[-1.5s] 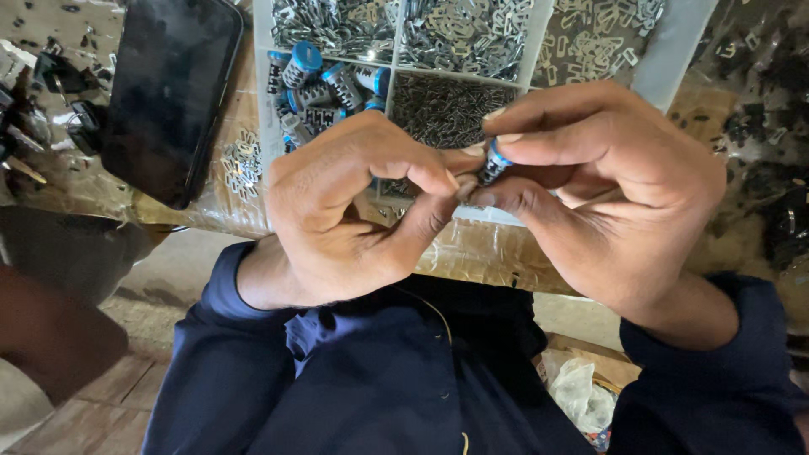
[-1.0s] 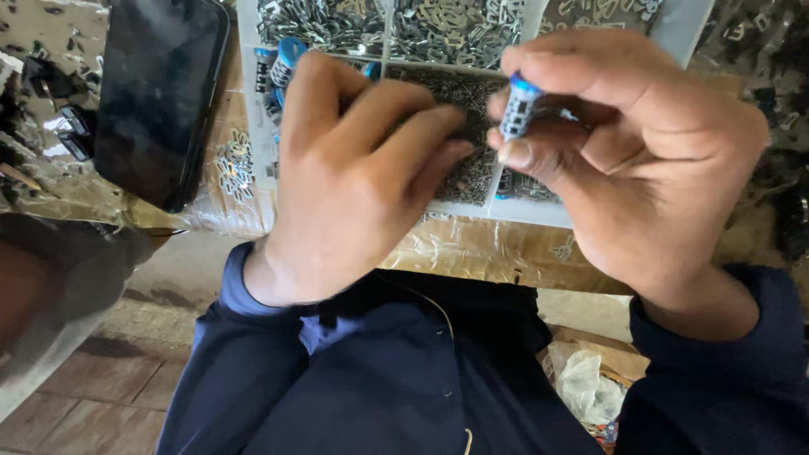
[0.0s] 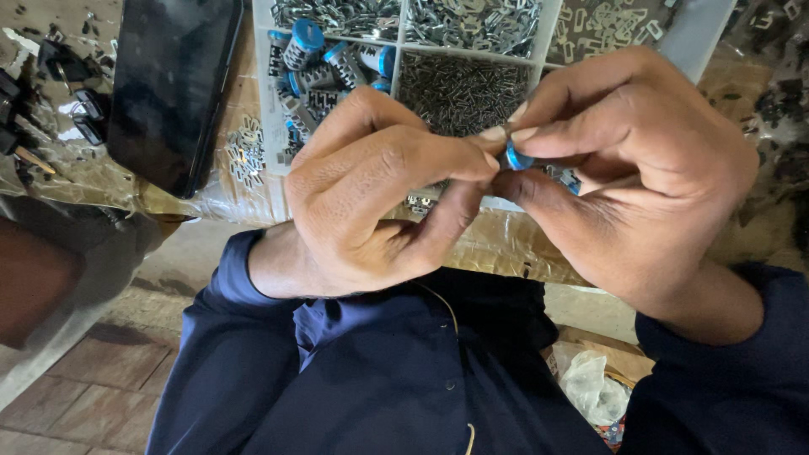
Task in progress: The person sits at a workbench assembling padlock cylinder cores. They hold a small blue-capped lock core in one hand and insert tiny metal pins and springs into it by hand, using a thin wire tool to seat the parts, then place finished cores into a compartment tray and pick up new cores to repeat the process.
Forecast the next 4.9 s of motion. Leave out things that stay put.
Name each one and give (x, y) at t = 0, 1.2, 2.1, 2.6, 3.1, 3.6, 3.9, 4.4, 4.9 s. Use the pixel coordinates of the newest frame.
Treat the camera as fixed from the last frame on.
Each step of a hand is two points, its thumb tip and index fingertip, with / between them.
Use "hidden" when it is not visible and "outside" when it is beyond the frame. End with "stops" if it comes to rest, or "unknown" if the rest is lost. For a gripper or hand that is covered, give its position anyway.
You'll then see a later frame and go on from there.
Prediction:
blue-capped lock core: (516, 155) (507, 153) (537, 114) (601, 334) (552, 343) (548, 327) (587, 317) (654, 294) (645, 299)
left hand: (480, 170)/(478, 156) (475, 158)/(436, 158) (465, 128)/(465, 112) (458, 163)/(467, 156) (766, 282)/(794, 269) (777, 284)/(793, 279) (432, 343)/(448, 343) (553, 271)/(578, 267) (499, 283)/(541, 269)
right hand: (502, 156)/(531, 140) (497, 158)/(525, 132) (525, 132)/(572, 78) (582, 344)/(637, 317) (536, 349)/(574, 339) (533, 338)/(574, 324) (571, 327)/(611, 315) (628, 302)/(693, 297) (617, 309)/(678, 296)

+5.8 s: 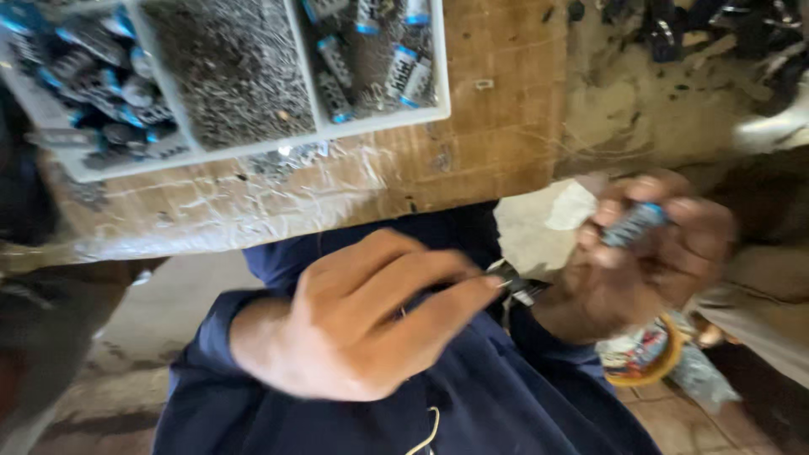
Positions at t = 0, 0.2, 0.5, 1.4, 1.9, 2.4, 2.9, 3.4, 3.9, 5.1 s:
blue-capped lock core: (633, 225) (713, 246) (570, 171) (396, 278) (380, 256) (383, 248) (346, 272) (375, 262) (375, 272) (370, 269)
black-headed keys on a ring: (516, 284) (548, 168) (497, 162) stops
left hand: (448, 298)/(466, 267) (505, 221)/(530, 179) (402, 239)/(423, 201) (329, 227)/(308, 185) (285, 245)/(275, 237) (335, 284)/(324, 262) (244, 267)/(219, 241) (214, 245)/(194, 234) (194, 238)/(189, 234) (248, 255)/(249, 240)
right hand: (604, 240)/(679, 208) (662, 260)/(749, 225) (547, 196)/(603, 160) (391, 299)/(397, 255) (376, 281)/(381, 235) (381, 280)/(381, 241) (350, 289)/(333, 251) (373, 283)/(366, 239) (378, 294)/(373, 254) (371, 289)/(366, 246)

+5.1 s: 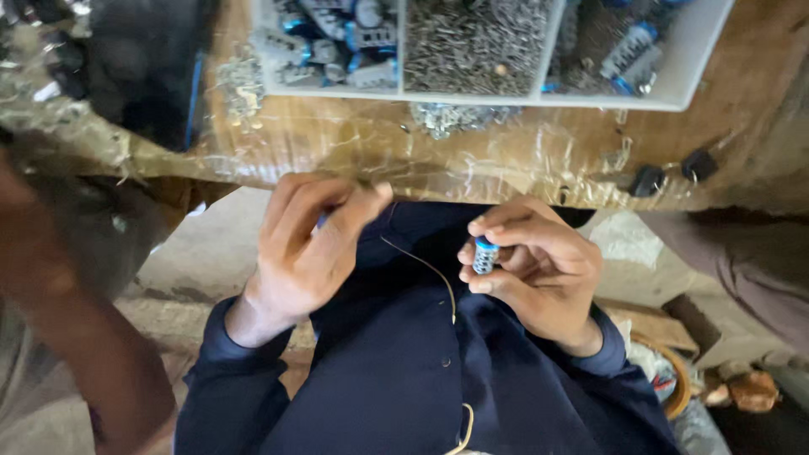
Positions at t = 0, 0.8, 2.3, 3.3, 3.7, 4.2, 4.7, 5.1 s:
blue-capped lock core: (484, 254) (498, 284) (460, 244) (468, 264) (469, 263) (484, 257) (493, 251) (466, 251)
left hand: (362, 211)/(380, 196) (491, 285)/(509, 252) (439, 256)/(449, 247) (326, 155)/(294, 103) (353, 199)/(329, 158) (349, 178)/(362, 151) (468, 267)/(476, 263) (445, 277)/(453, 266)
right hand: (474, 274)/(492, 230) (503, 296)/(514, 262) (457, 278)/(468, 229) (460, 284)/(469, 239) (464, 285)/(469, 245) (476, 278)/(487, 230) (486, 279)/(496, 230) (465, 285)/(470, 245)

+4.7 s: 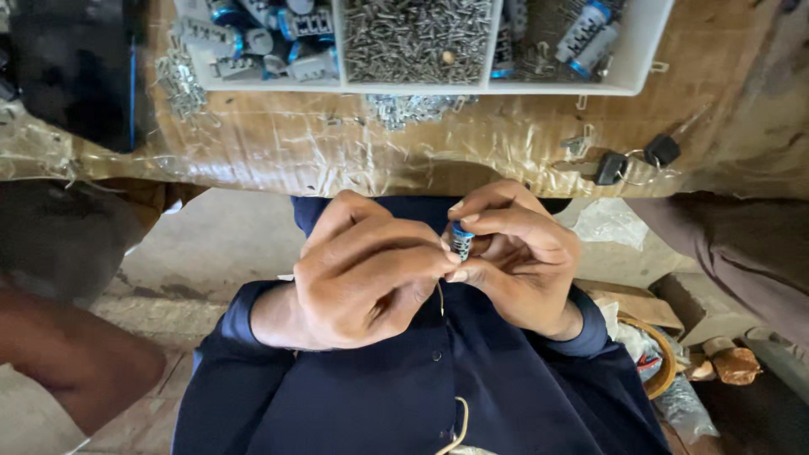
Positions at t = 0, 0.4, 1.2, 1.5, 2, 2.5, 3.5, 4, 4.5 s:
blue-capped lock core: (461, 241) (435, 243) (458, 240) (472, 243) (442, 247) (445, 238) (570, 244) (422, 299) hidden
black-headed keys on a ring: (637, 162) (637, 162) (637, 162) (637, 162) (637, 162) (637, 162) (380, 249) (391, 333) hidden
left hand: (434, 260)/(439, 255) (413, 270)/(418, 259) (369, 222)/(376, 225) (457, 249)/(464, 241) (405, 232)/(405, 198) (413, 246)/(415, 236) (488, 265)/(464, 213) (404, 327)/(413, 319) outside
right hand: (455, 271)/(464, 220) (435, 277)/(438, 236) (450, 267)/(469, 217) (464, 265)/(483, 225) (435, 273)/(444, 232) (443, 264)/(457, 218) (571, 245)/(576, 227) (429, 315)/(425, 253) outside

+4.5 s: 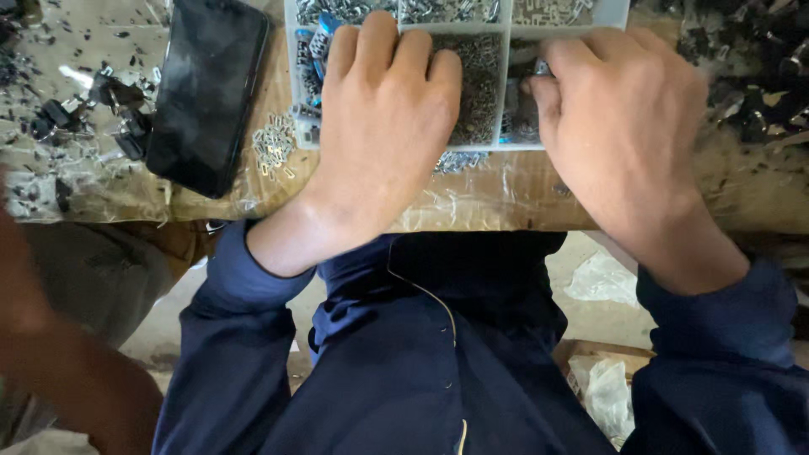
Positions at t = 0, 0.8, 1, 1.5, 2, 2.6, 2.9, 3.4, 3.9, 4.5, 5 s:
blue-capped lock core: (541, 68) (514, 50) (513, 54) (506, 69) (522, 56) (508, 73) (498, 89) (474, 112) (522, 55) (496, 89) (482, 83)
left hand: (438, 82)/(435, 79) (459, 91)/(456, 67) (458, 91)/(461, 64) (481, 99)/(475, 73) (479, 97)/(470, 68) (471, 92)/(472, 72) (470, 97)/(468, 77) (462, 110)/(457, 98) (474, 92)/(466, 64) (471, 94)/(448, 80) (476, 83)/(455, 56)
right hand: (543, 83)/(559, 69) (490, 75)/(508, 10) (498, 78)/(515, 22) (503, 76)/(517, 43) (508, 75)/(531, 27) (508, 84)/(519, 45) (497, 98)/(512, 66) (489, 112)/(489, 98) (509, 87)/(535, 32) (500, 103)/(509, 68) (497, 91)/(495, 65)

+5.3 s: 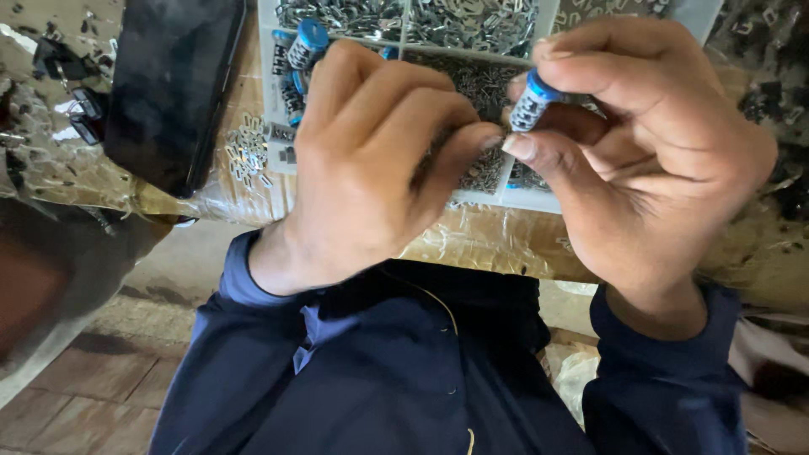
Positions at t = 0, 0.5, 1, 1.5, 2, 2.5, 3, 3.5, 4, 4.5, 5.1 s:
blue-capped lock core: (532, 102) (515, 137) (545, 97) (512, 134) (488, 142) (507, 139) (510, 139) (495, 151) (508, 144) (487, 156) (546, 98)
left hand: (487, 125)/(473, 108) (495, 152)/(477, 126) (481, 131)/(469, 110) (472, 150)/(467, 146) (467, 148)/(444, 153) (469, 140)/(449, 136) (464, 149)/(471, 128) (451, 164)/(461, 147) (472, 152)/(437, 146) (500, 153)/(472, 140) (487, 140)/(472, 119)
right hand: (524, 121)/(554, 74) (512, 149)/(535, 114) (525, 120)/(575, 67) (515, 143)/(535, 107) (505, 152)/(504, 130) (505, 143)/(535, 114) (513, 147)/(542, 109) (495, 153)/(516, 134) (507, 147)/(530, 123) (500, 148)/(520, 132) (531, 132)/(578, 63)

